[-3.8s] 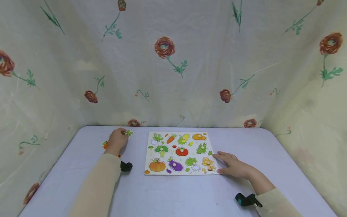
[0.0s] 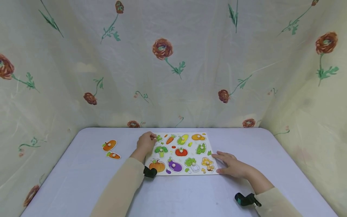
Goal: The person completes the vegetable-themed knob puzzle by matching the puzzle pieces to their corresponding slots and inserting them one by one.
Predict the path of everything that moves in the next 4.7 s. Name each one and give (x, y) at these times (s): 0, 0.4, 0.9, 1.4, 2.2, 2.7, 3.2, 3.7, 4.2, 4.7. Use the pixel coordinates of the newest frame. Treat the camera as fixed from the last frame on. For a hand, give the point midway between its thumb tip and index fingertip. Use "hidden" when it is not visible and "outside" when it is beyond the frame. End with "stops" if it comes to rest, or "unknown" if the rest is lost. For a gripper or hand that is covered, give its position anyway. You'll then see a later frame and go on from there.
left hand: (164, 136) (164, 137) (163, 136) (161, 133) (141, 134) (127, 137) (121, 141) stops

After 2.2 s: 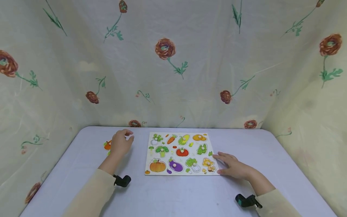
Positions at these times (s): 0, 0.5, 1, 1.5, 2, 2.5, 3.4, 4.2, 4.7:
orange pumpkin puzzle piece: (109, 145) (109, 145) (111, 144) (111, 144) (112, 144) (113, 142) (136, 151) (153, 165) (156, 166)
left hand: (143, 133) (129, 136) (123, 141) (123, 141) (123, 141) (124, 139) (147, 147) (161, 160) (164, 162)

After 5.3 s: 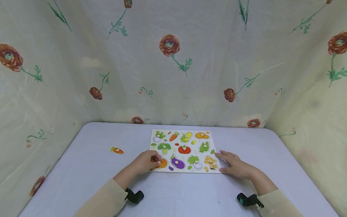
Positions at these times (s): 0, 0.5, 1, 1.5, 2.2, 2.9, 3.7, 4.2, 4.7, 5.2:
orange carrot puzzle piece: (117, 150) (117, 150) (117, 150) (117, 150) (117, 150) (118, 150) (119, 151) (119, 151) (121, 149) (130, 144)
left hand: (168, 159) (168, 159) (168, 158) (160, 152) (140, 144) (130, 146) (130, 147) (130, 148) (132, 145) (141, 140)

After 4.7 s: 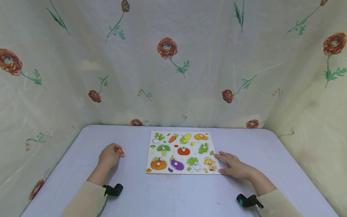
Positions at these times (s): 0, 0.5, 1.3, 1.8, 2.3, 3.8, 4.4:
orange carrot puzzle piece: (120, 151) (129, 146) (152, 140) (164, 140) (168, 142) (173, 137) (173, 138)
left hand: (131, 147) (140, 142) (163, 136) (173, 137) (176, 139) (179, 137) (180, 136)

